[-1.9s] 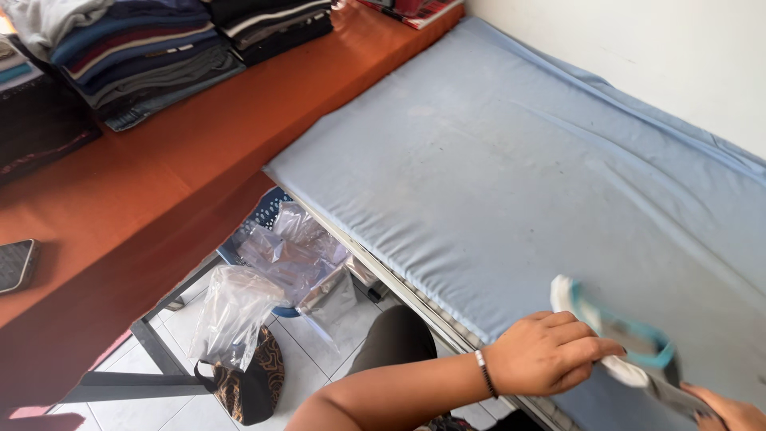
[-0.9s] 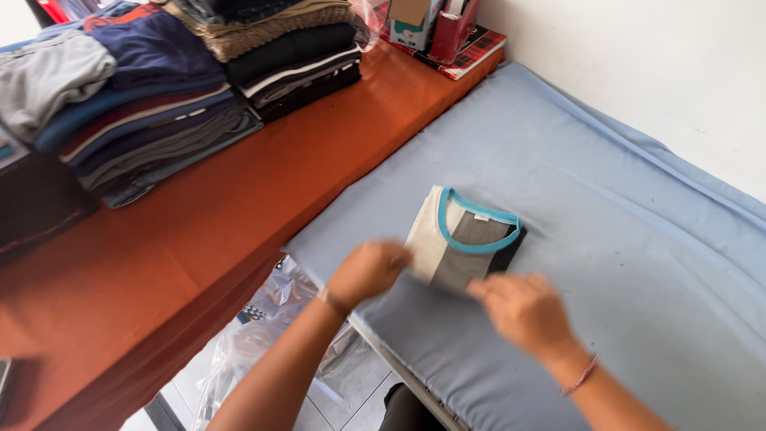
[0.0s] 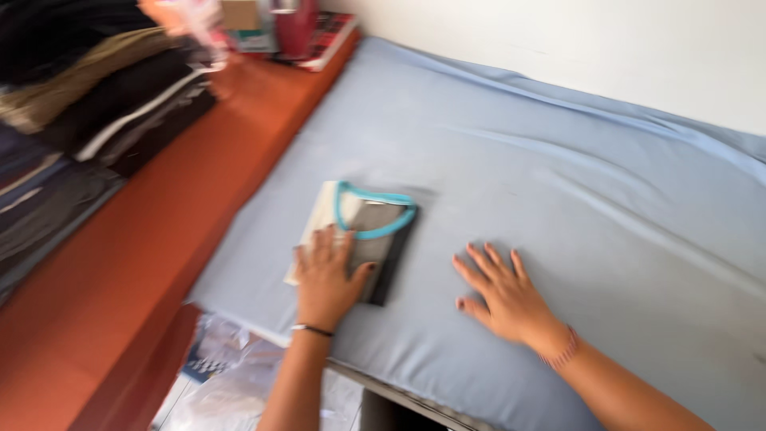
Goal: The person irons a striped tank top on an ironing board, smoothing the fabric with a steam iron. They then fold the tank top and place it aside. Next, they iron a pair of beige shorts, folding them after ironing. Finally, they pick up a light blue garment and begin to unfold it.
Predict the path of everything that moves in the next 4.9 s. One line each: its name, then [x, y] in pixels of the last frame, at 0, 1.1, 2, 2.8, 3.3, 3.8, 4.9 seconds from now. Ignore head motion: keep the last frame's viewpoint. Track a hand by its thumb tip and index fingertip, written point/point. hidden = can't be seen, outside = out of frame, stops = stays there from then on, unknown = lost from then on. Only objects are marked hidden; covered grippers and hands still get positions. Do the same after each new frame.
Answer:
striped tank top with teal collar: [357, 243] hidden [350, 224] stops
beige panelled shorts: hidden hidden hidden outside [516, 304] [583, 278] [654, 336]
left hand: [370, 264]/[349, 227] [532, 366]/[527, 301] outside [694, 429]/[727, 386] [449, 293]/[452, 276] [516, 235]/[543, 226] [574, 279]/[572, 253]
right hand: [460, 303]/[458, 259] outside outside unknown

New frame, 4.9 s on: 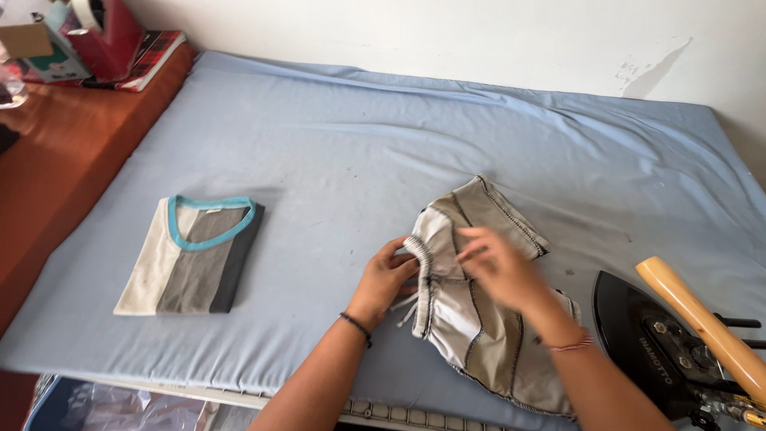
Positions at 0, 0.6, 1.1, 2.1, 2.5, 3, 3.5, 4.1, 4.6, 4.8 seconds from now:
beige panelled shorts: [488, 299] [460, 263] [452, 266] [448, 254] [449, 260] [458, 244] [410, 255] [413, 256] [447, 231] [452, 236]
left hand: [417, 264]/[416, 240] [450, 217]/[447, 206] [417, 208]/[419, 201] [408, 204]/[397, 183] [414, 209]/[416, 209] [416, 228]/[402, 186] [395, 206]/[400, 187] [395, 214]/[395, 187] [421, 212]/[390, 212] [430, 224]/[404, 215]
right hand: [462, 262]/[461, 232] [480, 222]/[474, 213] [451, 242]/[453, 228] [502, 193]/[497, 183] [482, 206]/[483, 182] [526, 183]/[528, 177] [456, 221]/[462, 209] [489, 220]/[490, 209] [509, 197]/[513, 192] [510, 211]/[518, 209]

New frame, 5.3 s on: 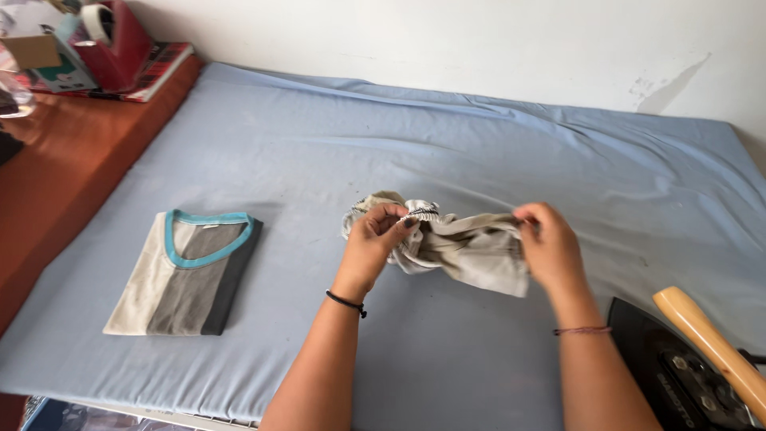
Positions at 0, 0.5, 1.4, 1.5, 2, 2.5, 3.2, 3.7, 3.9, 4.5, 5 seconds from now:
beige panelled shorts: [443, 242] [441, 302] [434, 269] [430, 271] [437, 257] [423, 253] [417, 254] [445, 267] [462, 255] [462, 239] [471, 256]
left hand: [404, 223]/[406, 215] [434, 246]/[432, 240] [395, 220]/[401, 216] [393, 223]/[400, 215] [379, 213]/[395, 208] [361, 207]/[369, 204] [370, 207]/[373, 209] [423, 232]/[420, 215] [420, 227]/[408, 203] [370, 205]/[391, 207] [424, 247]/[449, 248]
right hand: [525, 219]/[520, 208] [456, 250]/[447, 227] [453, 251]/[450, 241] [445, 260]/[442, 243] [470, 240]/[461, 235] [456, 244]/[453, 231] [446, 281]/[436, 280] [460, 248]/[454, 247] [498, 229]/[488, 209] [565, 191]/[556, 202] [475, 246]/[492, 243]

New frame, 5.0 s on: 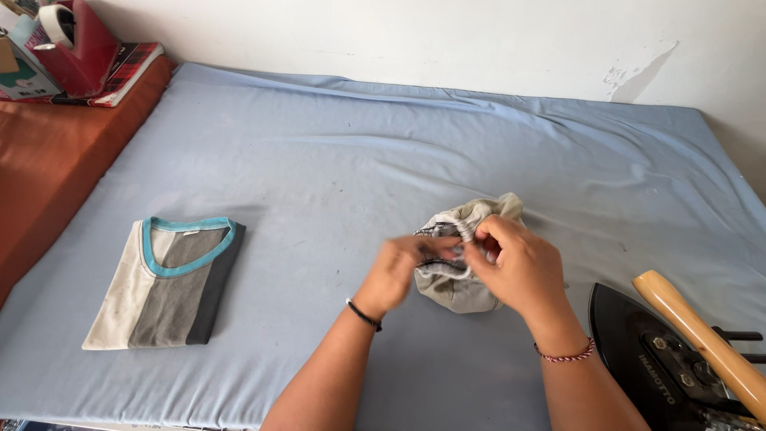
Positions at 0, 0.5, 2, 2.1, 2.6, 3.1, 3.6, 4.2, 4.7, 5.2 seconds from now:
beige panelled shorts: [464, 254] [484, 267] [468, 329] [481, 330] [486, 320] [469, 311] [479, 304] [463, 303] [438, 351] [438, 351]
black steam iron with wooden handle: [667, 350] [667, 350] [667, 350] [667, 350] [667, 350] [667, 350] [667, 350] [667, 350] [667, 350] [669, 372]
left hand: [417, 246]/[443, 246] [438, 260]/[447, 251] [380, 274]/[376, 260] [387, 276]/[373, 259] [388, 287]/[379, 259] [388, 287]/[378, 256] [380, 279]/[372, 260] [438, 372]/[440, 320] [408, 429]/[408, 370] [407, 427]/[393, 370]
right hand: [468, 244]/[485, 241] [503, 236]/[504, 219] [499, 351]/[488, 347] [522, 255]/[517, 257] [526, 236]/[526, 235] [454, 193]/[450, 191] [494, 213]/[500, 201] [501, 397]/[497, 339] [639, 406]/[644, 348] [706, 364]/[712, 313]

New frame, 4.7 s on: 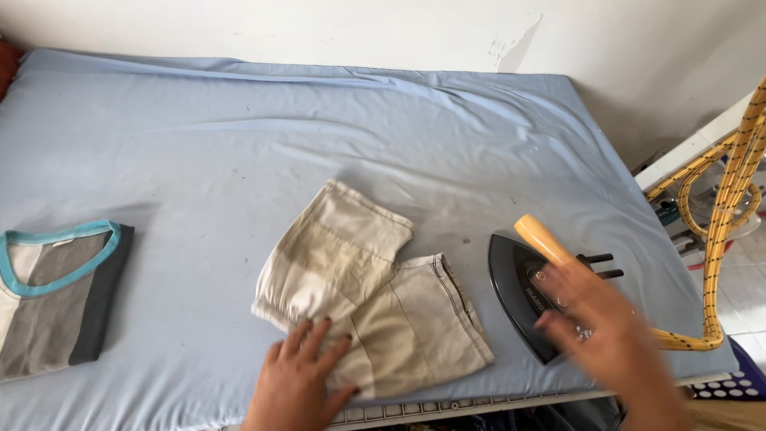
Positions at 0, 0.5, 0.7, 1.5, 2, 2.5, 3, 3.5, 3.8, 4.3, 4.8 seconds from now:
black steam iron with wooden handle: [548, 293] [571, 297] [530, 294] [352, 277] [371, 286] [360, 241] [411, 357] [488, 326] [478, 365] [462, 374] [440, 355]
left hand: [354, 386]/[351, 332] [353, 383]/[335, 333] [348, 375]/[334, 331] [333, 371]/[332, 332] [337, 371]/[336, 333] [335, 368]/[334, 331] [335, 376]/[325, 335] [339, 373]/[330, 339] [358, 394]/[359, 374] [364, 387]/[364, 370] [356, 376]/[349, 333]
right hand: [543, 323]/[544, 275] [596, 286]/[597, 243] [573, 285]/[565, 237] [373, 258]/[348, 221] [394, 275]/[367, 232] [370, 223]/[348, 184] [441, 354]/[409, 310] [511, 327]/[495, 287] [501, 359]/[475, 320] [484, 378]/[457, 342] [463, 344]/[446, 299]

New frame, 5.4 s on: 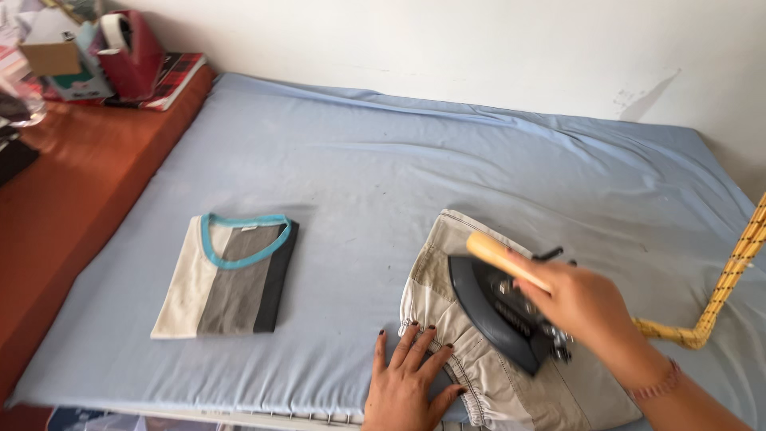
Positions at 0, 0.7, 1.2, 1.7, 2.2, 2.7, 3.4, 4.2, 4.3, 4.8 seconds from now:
black steam iron with wooden handle: [505, 308] [483, 283] [479, 278] [585, 375] [591, 401] [521, 329] [489, 273] [487, 276] [495, 297] [470, 296]
left hand: [461, 390]/[445, 348] [464, 391]/[443, 348] [460, 385]/[446, 341] [450, 394]/[437, 343] [458, 392]/[445, 349] [457, 393]/[444, 347] [456, 400]/[438, 351] [467, 404]/[431, 344] [469, 398]/[431, 340] [458, 389]/[439, 338]
right hand: [518, 286]/[506, 250] [500, 265]/[485, 227] [489, 258]/[474, 222] [610, 371]/[599, 334] [640, 417]/[610, 382] [540, 324]/[530, 295] [507, 262]/[491, 226] [502, 268]/[478, 242] [515, 283]/[487, 261] [474, 275]/[461, 242]

